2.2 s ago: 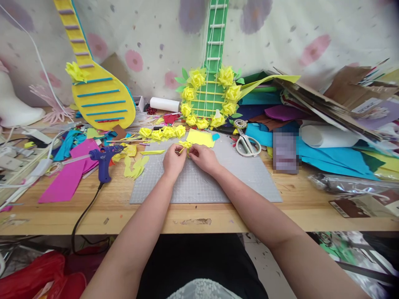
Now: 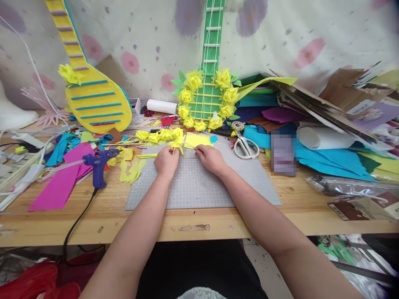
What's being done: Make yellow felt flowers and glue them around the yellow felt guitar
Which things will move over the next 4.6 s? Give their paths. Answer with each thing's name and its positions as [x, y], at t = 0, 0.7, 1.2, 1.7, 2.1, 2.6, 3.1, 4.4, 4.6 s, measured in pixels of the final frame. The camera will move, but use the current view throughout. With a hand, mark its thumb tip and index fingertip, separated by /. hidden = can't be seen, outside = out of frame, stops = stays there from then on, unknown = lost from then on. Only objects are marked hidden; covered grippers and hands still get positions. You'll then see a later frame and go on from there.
yellow felt flower: [177, 145] [182, 145] [187, 147] [190, 151] stops
left hand: [177, 148]/[176, 153] [174, 142]/[173, 147] [183, 149]/[181, 148] [186, 152]/[184, 151] [186, 152]/[185, 150] [186, 153]/[186, 151] [188, 152]/[188, 152] [190, 152]/[190, 153] [190, 152]/[189, 149]
right hand: [197, 152]/[194, 151] [198, 143]/[196, 147] [199, 146]/[197, 147] [196, 150]/[194, 151] [190, 151]/[194, 155] [189, 150]/[197, 156] [192, 148]/[198, 157] stops

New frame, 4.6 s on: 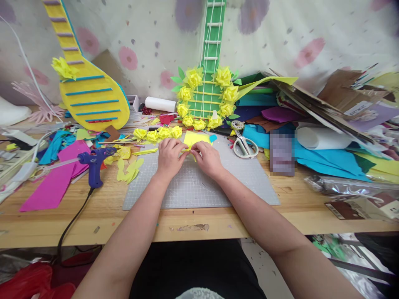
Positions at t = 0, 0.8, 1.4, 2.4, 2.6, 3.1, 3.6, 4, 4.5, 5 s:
yellow felt flower: [190, 151] [192, 137] [190, 139] [192, 139] [193, 140] [190, 139] stops
thin wooden stick: hidden hidden hidden [200, 155] [200, 155] [195, 152] [192, 151] [191, 152] [192, 152] [192, 149]
left hand: [189, 151]/[188, 148] [190, 144]/[189, 148] [186, 147]/[184, 149] [191, 149]/[188, 150] [191, 149]/[188, 151] [186, 143]/[184, 149] stops
right hand: [192, 150]/[191, 152] [192, 146]/[191, 151] [193, 147]/[198, 140] [200, 145]/[203, 139] [200, 144]/[203, 138] [192, 151]/[198, 142] [188, 151]/[200, 145] stops

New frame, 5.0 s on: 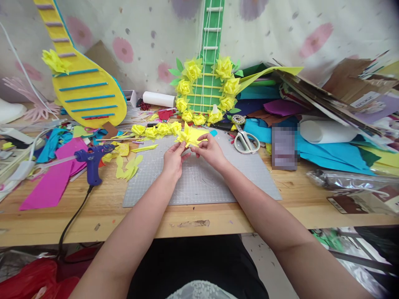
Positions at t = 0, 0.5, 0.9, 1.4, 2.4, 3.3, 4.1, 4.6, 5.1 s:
yellow felt flower: [188, 135] [184, 135] [186, 135] [185, 135] [188, 137] [196, 139] [195, 139] [195, 138] [193, 125]
thin wooden stick: [192, 145] [191, 145] [191, 146] [191, 148] [202, 136] [211, 135] [209, 136] [210, 134] [205, 124]
left hand: [187, 141]/[185, 142] [185, 140]/[183, 142] [184, 139]/[183, 142] [184, 138]/[182, 142] [183, 139]/[181, 143] [195, 145]/[199, 151] [190, 142]/[194, 146] [188, 141]/[193, 144] [188, 124]/[189, 131]
right hand: [189, 148]/[199, 141] [189, 148]/[198, 140] [189, 148]/[199, 141] [188, 151]/[197, 144] [200, 145]/[200, 143] [199, 145]/[207, 145] [197, 147]/[206, 146] [196, 142]/[205, 143] [196, 128]/[198, 132]

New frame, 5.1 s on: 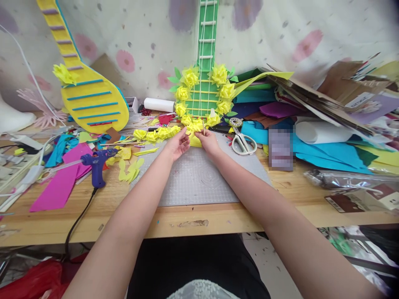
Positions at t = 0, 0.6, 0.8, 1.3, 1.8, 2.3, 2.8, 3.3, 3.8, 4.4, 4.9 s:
yellow felt flower: [192, 129] [192, 133] [192, 133] [191, 133] [185, 132] [193, 135] [192, 135] [190, 135] [189, 137] [188, 139] [187, 139]
thin wooden stick: [203, 128] [201, 134] [201, 134] [201, 135] [198, 131] [188, 143] [187, 144] [189, 145] stops
left hand: [187, 128]/[188, 135] [186, 137]/[187, 140] [187, 139]/[189, 140] [187, 138]/[186, 140] [181, 138]/[180, 138] [188, 144]/[187, 142] [191, 144]/[191, 140] [187, 142]/[186, 144] [187, 140]/[183, 143] [186, 139]/[182, 143] [182, 141]/[180, 142]
right hand: [195, 132]/[197, 135] [194, 136]/[194, 138] [194, 136]/[194, 138] [193, 137]/[194, 139] [201, 130]/[200, 135] [194, 144]/[195, 145] [194, 145]/[195, 146] [191, 147]/[193, 147] [193, 148]/[195, 148] [190, 148]/[193, 151] [188, 150]/[191, 152]

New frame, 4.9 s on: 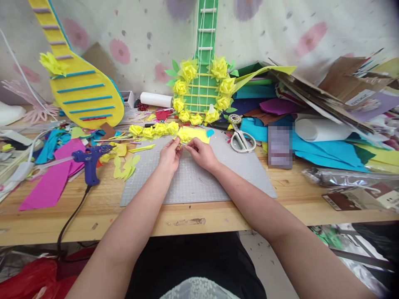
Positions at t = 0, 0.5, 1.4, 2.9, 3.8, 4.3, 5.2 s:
thin wooden stick: [185, 145] [185, 144] [186, 143] [184, 143] [186, 144] [186, 143] [200, 130]
left hand: [179, 138]/[177, 138] [180, 134]/[178, 138] [183, 136]/[182, 139] [179, 137]/[180, 139] [187, 140]/[182, 139] [185, 139]/[180, 137] [186, 144]/[183, 140]
right hand: [185, 147]/[188, 149] [186, 144]/[189, 150] [188, 143]/[191, 147] [186, 145]/[193, 151] [187, 145]/[191, 150] [189, 145]/[192, 148] [200, 139]/[203, 138]

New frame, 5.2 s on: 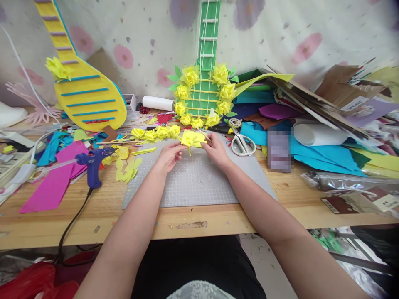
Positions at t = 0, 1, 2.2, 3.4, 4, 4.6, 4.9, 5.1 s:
thin wooden stick: [202, 134] [203, 137] [203, 143] [203, 143] [202, 143] [201, 140] stops
left hand: [188, 147]/[185, 144] [190, 139]/[195, 146] [190, 143]/[192, 146] [192, 147]/[189, 148] [187, 147]/[185, 148] [190, 152]/[190, 150] [191, 152]/[189, 150] [189, 149]/[188, 148]
right hand: [202, 142]/[205, 141] [201, 142]/[203, 144] [198, 144]/[201, 146] [198, 144]/[200, 146] [198, 144]/[200, 144] [197, 143]/[199, 142] [196, 146]/[197, 146] [195, 149]/[196, 147]

